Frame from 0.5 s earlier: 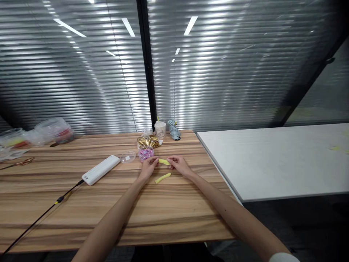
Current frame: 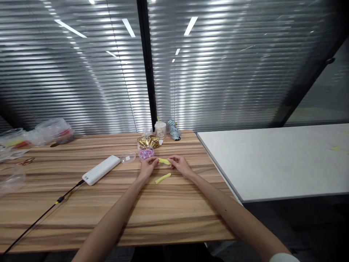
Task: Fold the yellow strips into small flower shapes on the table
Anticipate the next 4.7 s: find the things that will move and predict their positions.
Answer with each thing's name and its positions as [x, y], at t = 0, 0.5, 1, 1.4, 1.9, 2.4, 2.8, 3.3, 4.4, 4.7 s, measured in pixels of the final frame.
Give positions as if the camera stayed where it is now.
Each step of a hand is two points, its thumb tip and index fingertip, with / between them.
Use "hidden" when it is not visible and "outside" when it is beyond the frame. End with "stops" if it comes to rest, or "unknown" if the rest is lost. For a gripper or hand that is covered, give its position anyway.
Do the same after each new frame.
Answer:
left hand: [160, 159]/[159, 158] [161, 160]/[161, 157] [160, 160]/[160, 160] [163, 160]/[163, 160] [148, 155]/[147, 149] [147, 154]/[148, 158] [142, 151]/[143, 152] [149, 154]/[150, 154] [165, 162]/[163, 162] [158, 161]/[160, 163]
right hand: [168, 160]/[167, 160] [170, 158]/[169, 158] [167, 161]/[165, 160] [168, 166]/[164, 163] [169, 166]/[165, 164] [169, 166]/[165, 165] [170, 165]/[164, 162] [167, 165]/[162, 161] [164, 162]/[165, 164] [166, 163]/[170, 166]

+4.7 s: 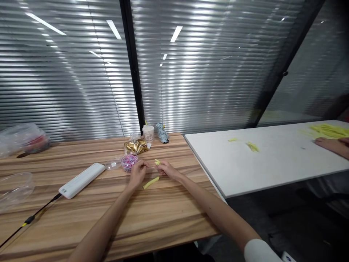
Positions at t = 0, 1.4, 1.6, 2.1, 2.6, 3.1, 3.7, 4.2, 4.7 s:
yellow strip bundle: [158, 163] [155, 161] [152, 165] [151, 169] [150, 172] [151, 170] [160, 156] [151, 169] [153, 164]
left hand: [147, 166]/[149, 167] [153, 168]/[152, 162] [155, 169]/[154, 163] [154, 170]/[154, 168] [154, 174]/[152, 174] [156, 173]/[157, 174] [152, 163]/[154, 168] [144, 161]/[149, 167] [151, 163]/[157, 167]
right hand: [155, 168]/[159, 170] [156, 164]/[153, 166] [155, 167]/[151, 170] [153, 170]/[150, 175] [155, 174]/[152, 173] [156, 173]/[153, 170] [163, 159]/[159, 156] [158, 170]/[154, 168] [160, 167]/[157, 167]

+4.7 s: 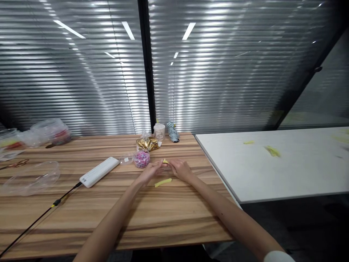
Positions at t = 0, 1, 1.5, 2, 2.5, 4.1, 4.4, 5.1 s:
yellow strip bundle: [165, 162] [159, 156] [61, 156] [52, 168] [43, 182] stops
bunch of yellow strips: [273, 151] [273, 151] [273, 151] [273, 151] [273, 151] hidden [242, 143] [162, 176]
left hand: [162, 161]/[168, 165] [154, 155]/[153, 154] [57, 161]/[53, 159] [65, 169]/[63, 166] [147, 159]/[147, 160] stops

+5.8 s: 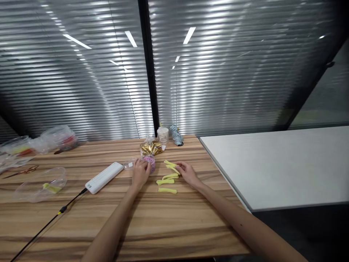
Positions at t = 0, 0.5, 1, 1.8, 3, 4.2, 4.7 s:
yellow strip bundle: [171, 165] [177, 164] [172, 168] [171, 171] [170, 173] stops
left hand: [151, 163]/[152, 167] [151, 162]/[152, 167] [146, 160]/[147, 159] [163, 171]/[164, 171] [164, 173]/[168, 170] [166, 174]/[169, 174] [169, 179]/[170, 174]
right hand: [176, 166]/[174, 164] [179, 168]/[176, 161] [179, 170]/[174, 168] [175, 173]/[173, 170] [176, 174]/[173, 174] [172, 177]/[172, 176] [174, 176]/[173, 177]

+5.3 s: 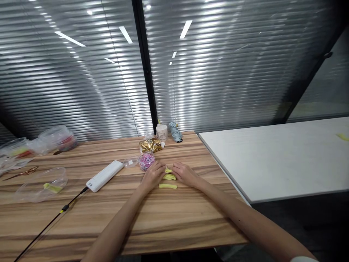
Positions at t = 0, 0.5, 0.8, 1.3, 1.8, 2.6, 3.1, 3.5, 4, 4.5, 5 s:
left hand: [165, 171]/[168, 168] [166, 172]/[168, 171] [165, 172]/[167, 172] [161, 169]/[165, 170] [162, 169]/[165, 170] [166, 171]/[166, 171] [163, 167]/[165, 163] [161, 165]/[164, 162] [166, 170]/[170, 167] [167, 171]/[169, 170] [167, 172]/[169, 173]

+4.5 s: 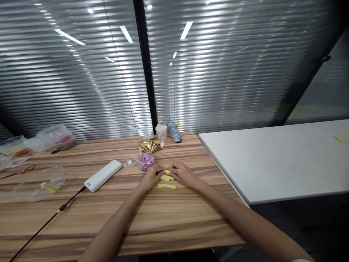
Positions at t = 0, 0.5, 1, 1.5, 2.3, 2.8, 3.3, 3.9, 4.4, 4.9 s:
yellow strip bundle: [167, 172] [167, 173] [167, 170] [166, 171] [167, 169] [167, 169] [168, 167] [169, 165] stops
left hand: [166, 171]/[168, 170] [166, 173]/[168, 173] [166, 170]/[169, 170] [168, 170]/[167, 168] [167, 169]/[168, 168] [163, 164]/[166, 165] [165, 166]/[166, 164] stops
right hand: [170, 175]/[170, 172] [170, 175]/[170, 174] [172, 173]/[170, 172] [171, 173]/[168, 172] [170, 174]/[166, 171] [172, 172]/[170, 173] [173, 172]/[169, 171] [172, 168]/[167, 167] [169, 168]/[165, 169] [171, 166]/[169, 170]

